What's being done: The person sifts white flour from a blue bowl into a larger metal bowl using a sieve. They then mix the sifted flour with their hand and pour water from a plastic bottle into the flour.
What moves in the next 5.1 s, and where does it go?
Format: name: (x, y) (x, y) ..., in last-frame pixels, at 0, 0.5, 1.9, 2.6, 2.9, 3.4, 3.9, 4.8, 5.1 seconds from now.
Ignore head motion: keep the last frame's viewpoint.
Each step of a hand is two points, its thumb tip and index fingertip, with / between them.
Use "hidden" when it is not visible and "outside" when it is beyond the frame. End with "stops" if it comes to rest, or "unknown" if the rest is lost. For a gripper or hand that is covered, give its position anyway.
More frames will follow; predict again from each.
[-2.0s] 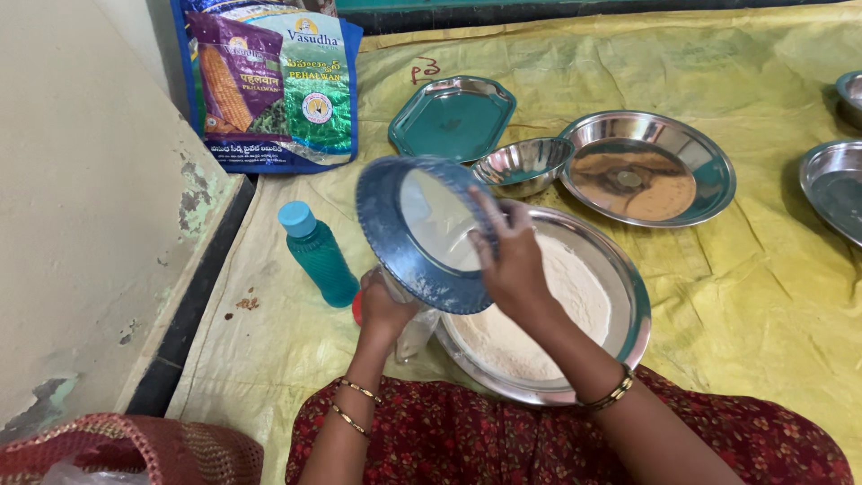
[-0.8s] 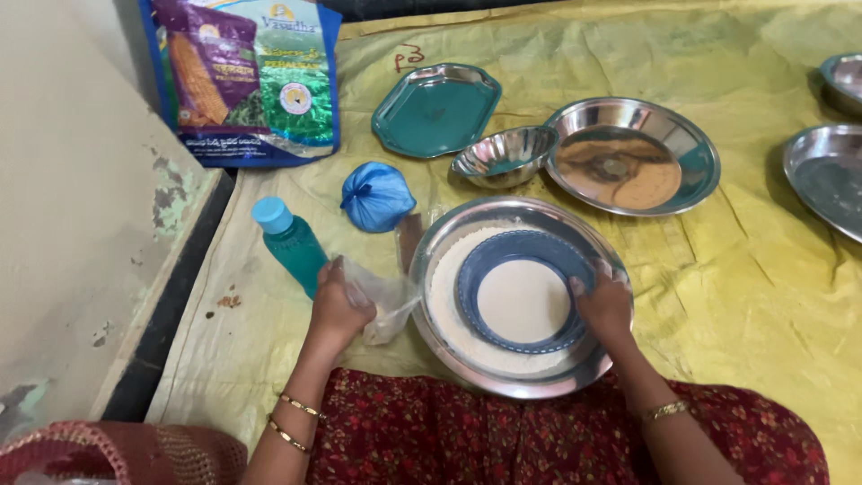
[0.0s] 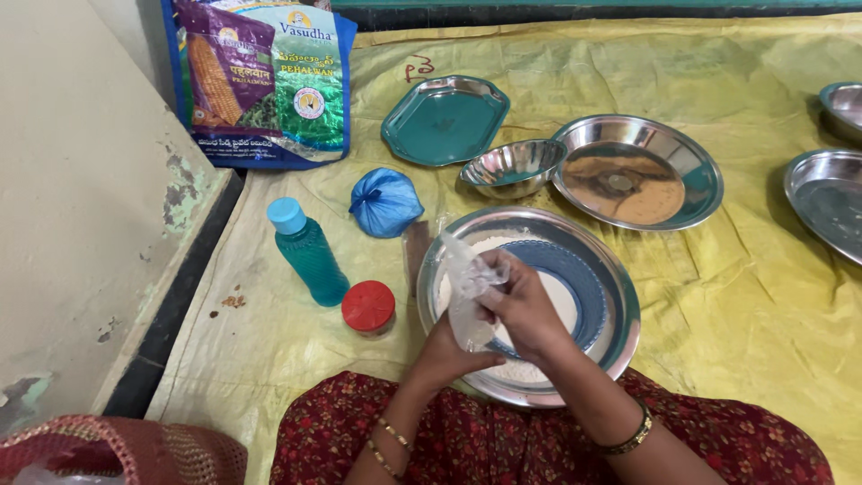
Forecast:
small clear plastic flour bag: (469, 292) (490, 295) (532, 380) (527, 351) (533, 355) (532, 363) (513, 364) (492, 348) (235, 400)
left hand: (504, 361)/(488, 306) (489, 327)/(498, 332) (524, 369)/(535, 363) (523, 347)/(521, 324) (530, 351)/(533, 339) (532, 350)/(526, 339) (506, 338)/(505, 323) (491, 361)/(485, 352) (235, 419)/(232, 390)
right hand: (470, 286)/(470, 270) (511, 362)/(469, 350) (534, 347)/(529, 346) (524, 369)/(524, 338) (542, 357)/(532, 342) (541, 348)/(531, 334) (526, 353)/(515, 332) (504, 341)/(497, 335) (500, 315)/(497, 312)

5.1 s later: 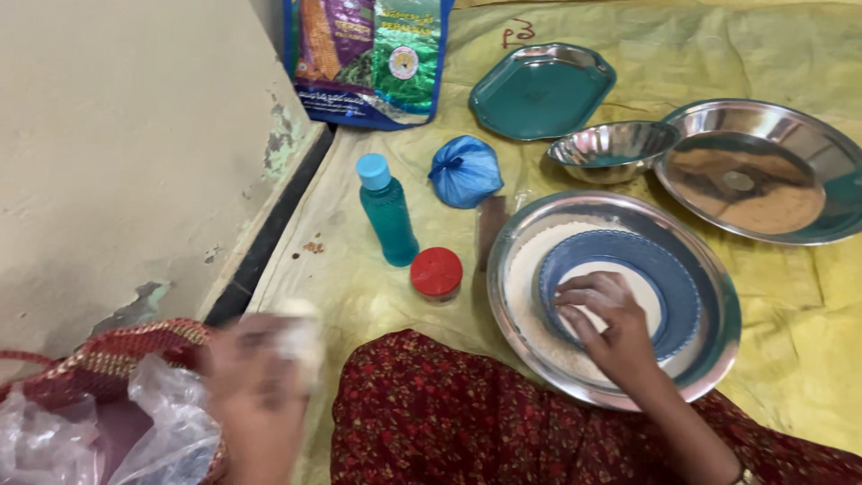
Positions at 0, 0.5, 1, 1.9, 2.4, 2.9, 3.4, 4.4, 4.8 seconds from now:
blue plastic sieve: (617, 298) (617, 298) (611, 292) (620, 264) (637, 255) (625, 258) (612, 249) (600, 264) (612, 275)
small clear plastic flour bag: (294, 342) (175, 376) hidden hidden hidden hidden hidden hidden hidden
left hand: (291, 359)/(292, 332) (202, 339)/(184, 323) (521, 282)/(522, 272) (507, 286)/(509, 279) (505, 285)/(507, 278) (510, 288)/(511, 278) (531, 287)/(524, 267) (520, 283)/(506, 261) (508, 278)/(507, 258)
right hand: (564, 309)/(561, 305) (681, 287)/(687, 275) (675, 308)/(696, 292) (666, 319)/(694, 298) (675, 319)/(706, 298) (677, 311)/(715, 289) (674, 300)/(715, 269) (670, 298)/(668, 288) (683, 309)/(706, 304)

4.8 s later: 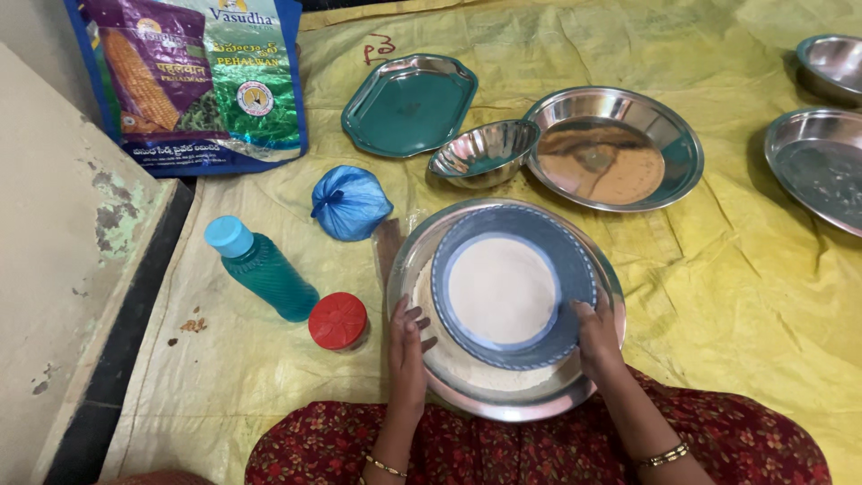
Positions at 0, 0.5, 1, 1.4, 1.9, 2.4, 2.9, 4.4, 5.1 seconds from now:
blue plastic sieve: (510, 287) (519, 277) (485, 288) (476, 288) (440, 283) (472, 299) (489, 294) (527, 263) (542, 247)
left hand: (410, 319)/(408, 294) (411, 321)/(418, 304) (428, 321)/(403, 298) (417, 333)/(407, 320) (403, 335)/(380, 326) (410, 329)/(390, 324) (402, 325)/(371, 308) (393, 329)/(393, 316) (395, 329)/(393, 318)
right hand: (581, 301)/(600, 289) (582, 311)/(594, 292) (561, 298)/(575, 278) (579, 303)/(575, 262) (581, 313)/(578, 270) (568, 303)/(574, 272) (566, 313)/(583, 282) (583, 304)/(596, 286) (590, 301)/(612, 288)

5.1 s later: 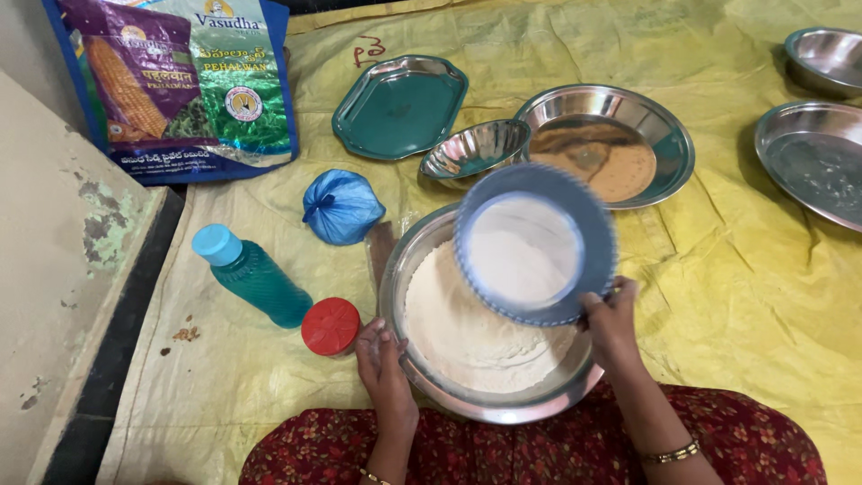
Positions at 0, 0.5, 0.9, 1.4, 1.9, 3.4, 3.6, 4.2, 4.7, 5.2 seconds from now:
blue plastic sieve: (532, 247) (536, 237) (490, 284) (481, 285) (476, 300) (505, 259) (489, 277) (476, 290) (469, 298) (492, 280)
left hand: (384, 334)/(383, 322) (399, 335)/(393, 321) (427, 335)/(413, 317) (432, 346)/(410, 326) (428, 350)/(408, 335) (422, 339)/(402, 312) (395, 333)/(381, 305) (382, 339)/(382, 308) (383, 335)/(384, 307) (413, 333)/(405, 309)
right hand: (582, 300)/(603, 286) (577, 297)/(597, 280) (557, 305)/(570, 277) (574, 282)/(569, 272) (605, 291)/(619, 255) (561, 303)/(586, 263) (556, 311)/(576, 271) (548, 318)/(578, 274) (550, 319)/(578, 276) (558, 309)/(576, 274)

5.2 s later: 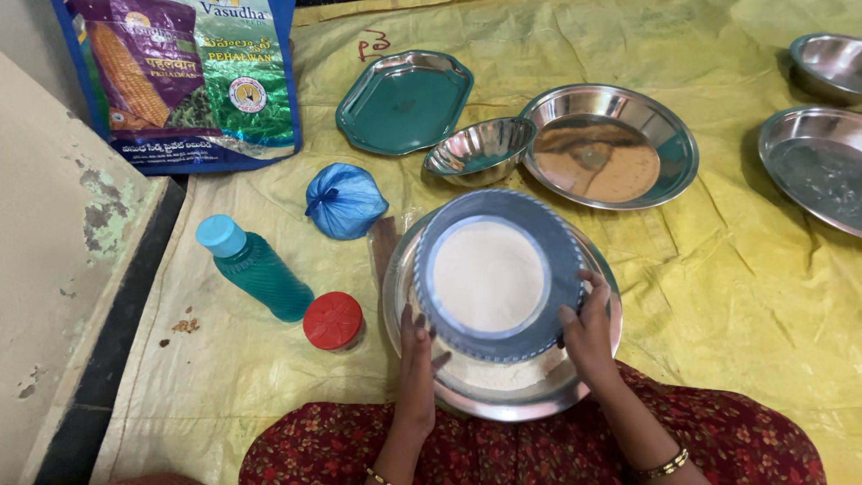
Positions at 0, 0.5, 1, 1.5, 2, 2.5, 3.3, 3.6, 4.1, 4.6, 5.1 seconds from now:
blue plastic sieve: (497, 276) (497, 278) (503, 277) (596, 335) (380, 264) (466, 288) (292, 288) (276, 313) (126, 382) (184, 381) (192, 372)
left hand: (419, 328)/(410, 304) (451, 346)/(427, 315) (463, 343)/(416, 312) (547, 392)/(503, 359) (389, 351)/(376, 342) (418, 339)/(366, 310) (294, 374)/(272, 354) (278, 400)/(250, 376) (164, 443)/(166, 423) (185, 405)/(198, 401) (380, 304)/(370, 296)
right hand: (563, 307)/(581, 272) (570, 297)/(595, 258) (545, 292)/(517, 275) (551, 308)/(524, 294) (540, 294)/(508, 276) (512, 279)/(517, 255) (490, 340)/(485, 339) (484, 336)/(483, 336) (633, 252)/(644, 241) (514, 313)/(508, 294) (502, 305)/(481, 289)

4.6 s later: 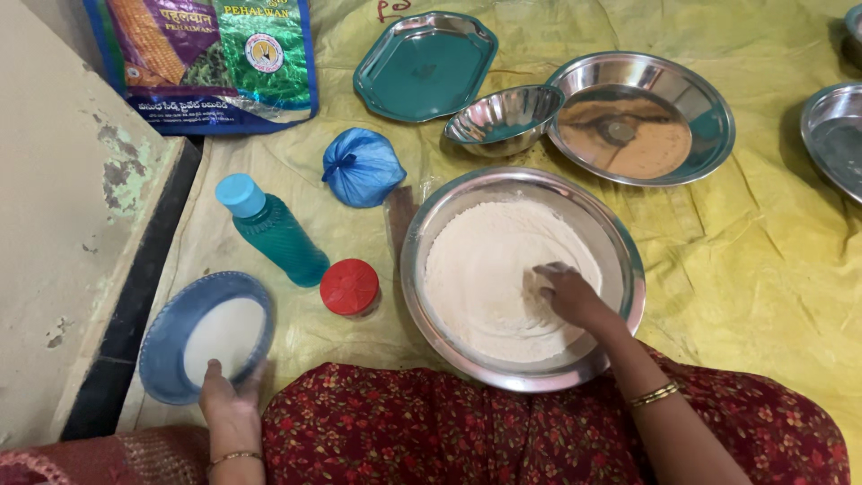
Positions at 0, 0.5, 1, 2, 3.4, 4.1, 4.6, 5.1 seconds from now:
left hand: (211, 360)/(222, 358) (404, 273)/(394, 265) (426, 280)/(412, 277) (426, 275)/(414, 264) (430, 284)/(412, 272) (425, 274)/(417, 261) stops
right hand: (539, 289)/(533, 270) (527, 280)/(505, 264) (491, 257)/(498, 236) (457, 226)/(467, 232) (543, 279)/(513, 270) (462, 221)/(472, 222) (534, 352)/(534, 350) (559, 291)/(573, 252)

